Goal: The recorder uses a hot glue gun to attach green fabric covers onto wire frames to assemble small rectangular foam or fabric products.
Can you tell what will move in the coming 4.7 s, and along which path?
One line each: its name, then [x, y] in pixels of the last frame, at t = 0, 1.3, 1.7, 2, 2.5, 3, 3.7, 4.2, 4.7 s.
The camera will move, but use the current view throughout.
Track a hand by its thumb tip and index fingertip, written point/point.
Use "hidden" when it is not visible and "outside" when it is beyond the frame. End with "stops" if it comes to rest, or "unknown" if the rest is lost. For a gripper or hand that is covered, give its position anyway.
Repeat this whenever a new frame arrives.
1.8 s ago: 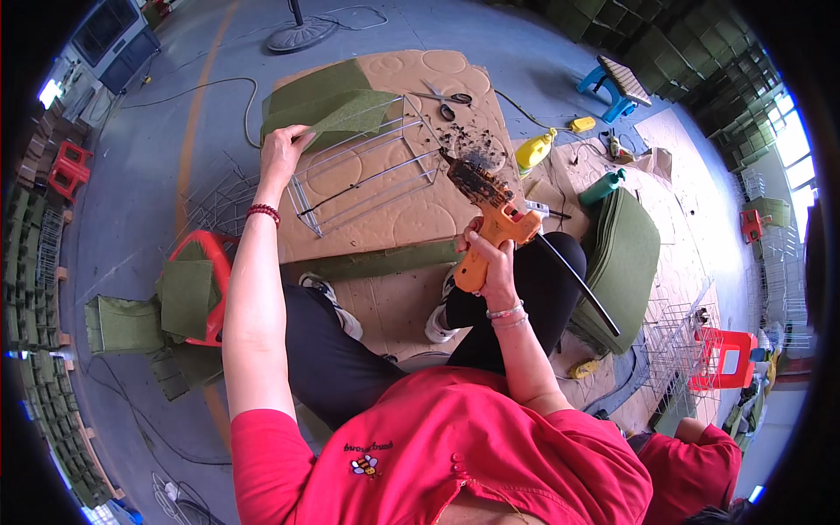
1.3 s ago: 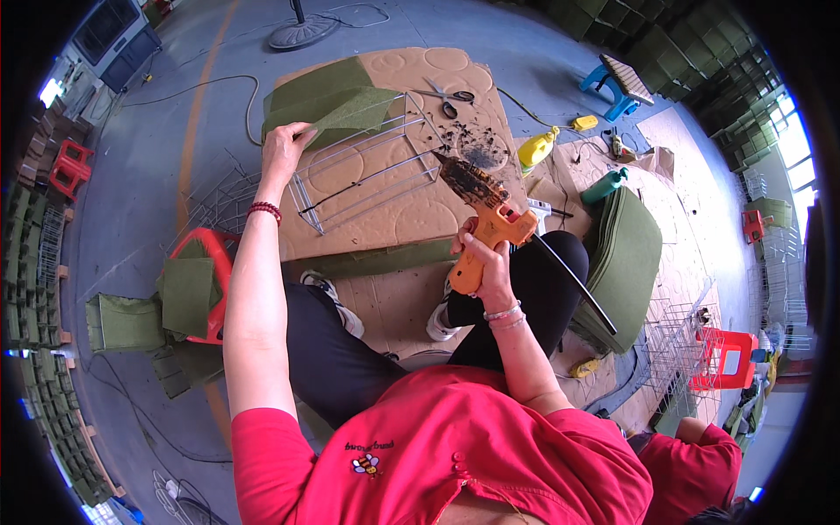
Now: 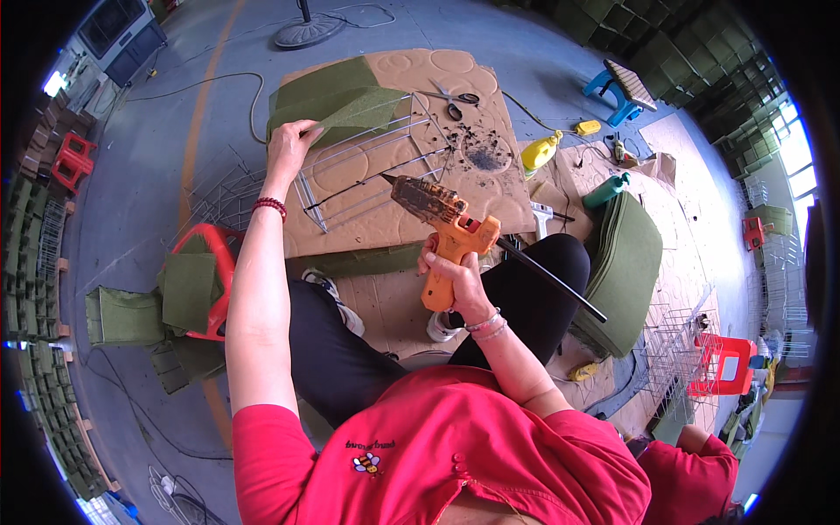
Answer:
orange hot glue gun: [454, 231] [489, 171] stops
green fabric cover: [341, 105] [348, 108] [352, 101] [352, 114] [363, 143] [365, 148] [364, 149] stops
left hand: [319, 128]/[316, 123] [327, 128]/[332, 115] [302, 142]/[306, 131] [286, 167]/[295, 151] [289, 208]/[298, 191] [288, 220]/[296, 201] [285, 223]/[295, 206] [284, 226]/[294, 207] [294, 223]/[296, 213]
right hand: [429, 256]/[431, 240] [470, 125]/[456, 156] [409, 72]/[409, 81] [446, 103]/[446, 110] [454, 126]/[453, 135] [459, 136]/[459, 143] [460, 143]/[458, 147] stops

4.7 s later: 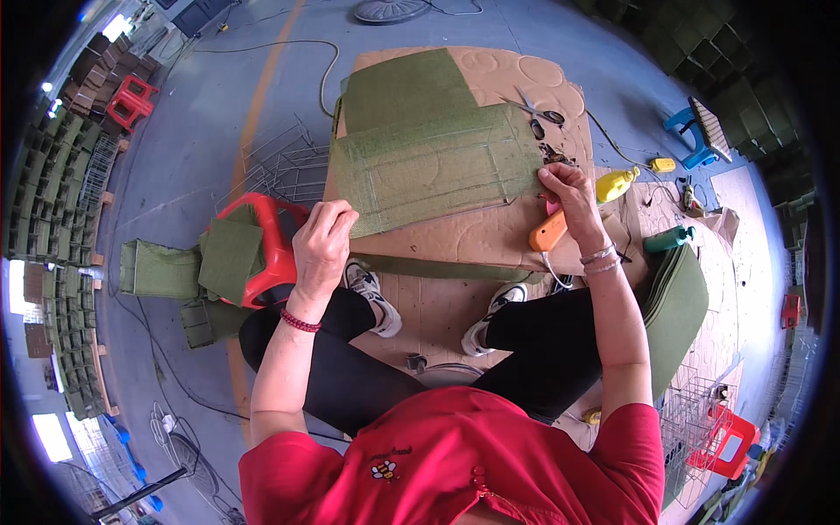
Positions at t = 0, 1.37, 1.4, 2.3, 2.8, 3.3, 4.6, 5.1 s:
green fabric cover: [430, 160] [434, 161] [435, 161] [436, 150] [433, 152] [435, 151] [453, 145] [448, 135]
left hand: [348, 223]/[352, 215] [339, 224]/[346, 214] [337, 225]/[342, 217] [447, 201]/[445, 159] unknown

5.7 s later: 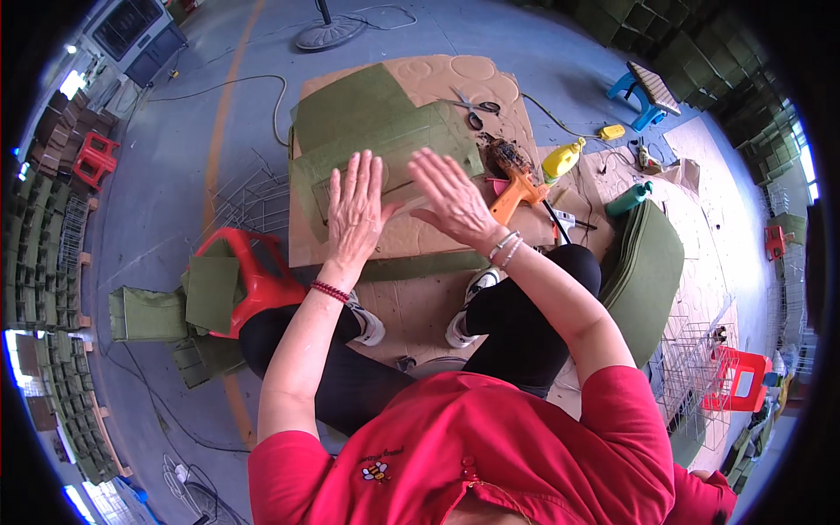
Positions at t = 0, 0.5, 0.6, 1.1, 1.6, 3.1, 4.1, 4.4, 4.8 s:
green fabric cover: [383, 147] [384, 147] [383, 147] [388, 157] [350, 154] [362, 190] [377, 184] [363, 190] [380, 188]
rectangular wire frame: [391, 179] [391, 179] [391, 179] [392, 181] [352, 161] [368, 196] [381, 179] [367, 185] [382, 182]
right hand: [413, 214]/[414, 163] [419, 207]/[423, 162] [430, 200]/[435, 155] [387, 250]/[391, 227] [382, 242]/[380, 223] [434, 138]/[431, 143] [448, 179]/[448, 189] [445, 186]/[446, 195] [454, 186]/[453, 192]

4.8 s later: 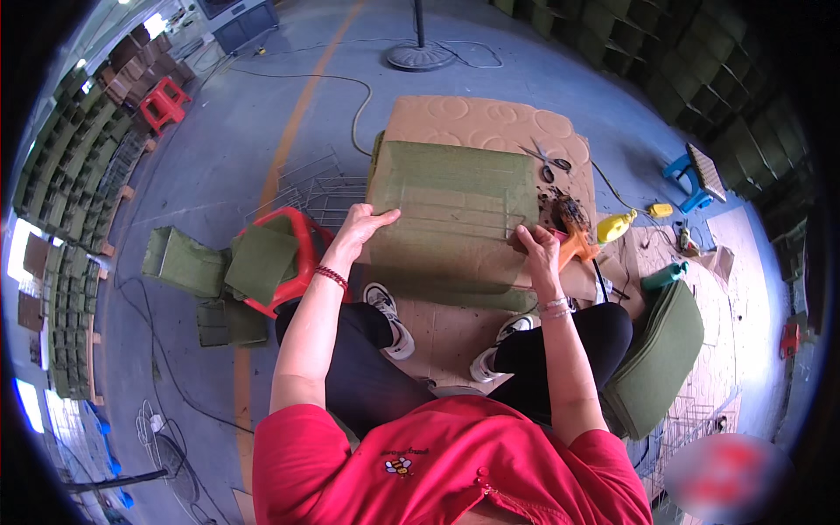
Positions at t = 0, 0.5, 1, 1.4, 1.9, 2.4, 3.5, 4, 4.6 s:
green fabric cover: [453, 214] [450, 211] [448, 208] [440, 222] [434, 218] [451, 212] stops
rectangular wire frame: [453, 210] [454, 205] [452, 201] [441, 208] [434, 204] [452, 200] stops
left hand: [397, 213]/[395, 216] [391, 214]/[387, 217] [390, 213]/[367, 219] [371, 205]/[352, 204] [362, 207]/[338, 204] [389, 214]/[368, 221] [392, 218]/[374, 226] [396, 220]/[381, 225] [392, 222]/[385, 225]
right hand: [517, 228]/[514, 233] [508, 228]/[507, 234] [506, 229]/[510, 236] [493, 225]/[501, 229] [482, 224]/[494, 221] [503, 230]/[512, 228] [505, 235]/[514, 233] stops

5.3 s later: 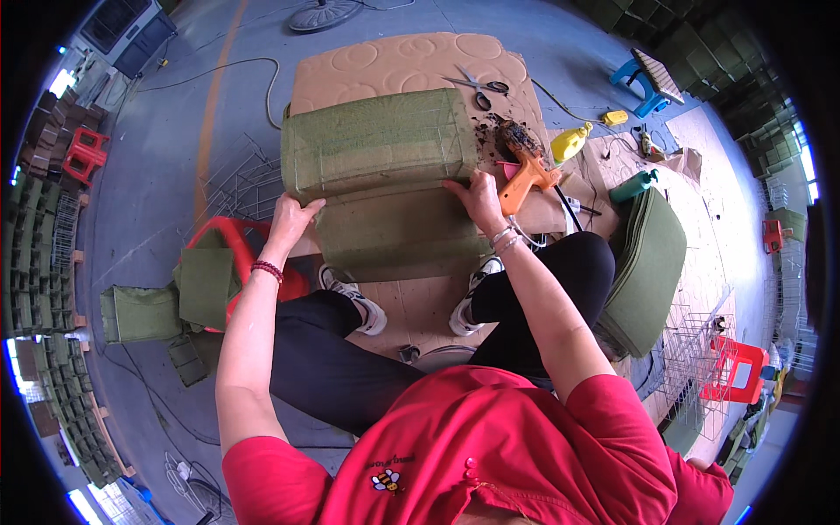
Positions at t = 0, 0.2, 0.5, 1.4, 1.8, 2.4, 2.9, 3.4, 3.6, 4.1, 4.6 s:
green fabric cover: [385, 172] [386, 170] [385, 170] [384, 136] [379, 139] [381, 136] [379, 140] [377, 146] [381, 144] stops
rectangular wire frame: [382, 154] [384, 151] [383, 151] [383, 136] [380, 139] [382, 133] [381, 136] [379, 133] [382, 131] stops
left hand: [323, 199]/[316, 197] [323, 199]/[316, 199] [323, 202]/[316, 201] [309, 139]/[304, 132] [317, 177]/[307, 155] [315, 174]/[312, 161] [315, 178]/[312, 162] [314, 180]/[311, 176] [316, 179]/[311, 177] [319, 184]/[309, 168] [322, 183]/[314, 176]
right hand: [446, 184]/[465, 185] [444, 181]/[469, 186] [446, 184]/[464, 180] [449, 112]/[460, 121] [449, 112]/[455, 121] [452, 148]/[461, 150] [454, 152]/[459, 156] [451, 155]/[461, 163] [450, 152]/[462, 161] [448, 151]/[462, 160] [450, 151]/[463, 154]

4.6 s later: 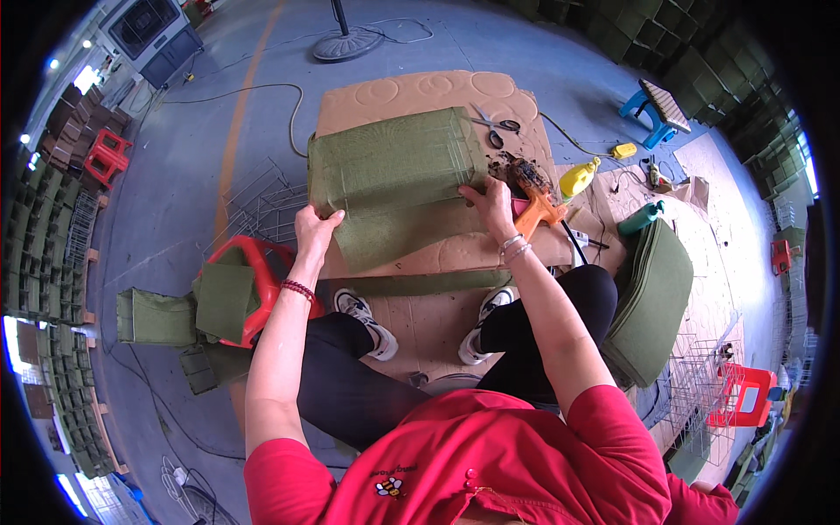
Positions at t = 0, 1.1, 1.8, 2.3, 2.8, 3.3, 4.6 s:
left hand: [340, 215]/[332, 207] [319, 177]/[315, 177] [365, 217]/[368, 186] [364, 218]/[364, 208] [360, 221]/[362, 212] [351, 219]/[356, 203] [353, 236]/[357, 224]
right hand: [460, 188]/[472, 190] [460, 156]/[469, 154] [451, 143]/[469, 140] [459, 144]/[474, 145] [488, 141]/[490, 158] [474, 172]/[471, 180] [467, 174]/[466, 187]

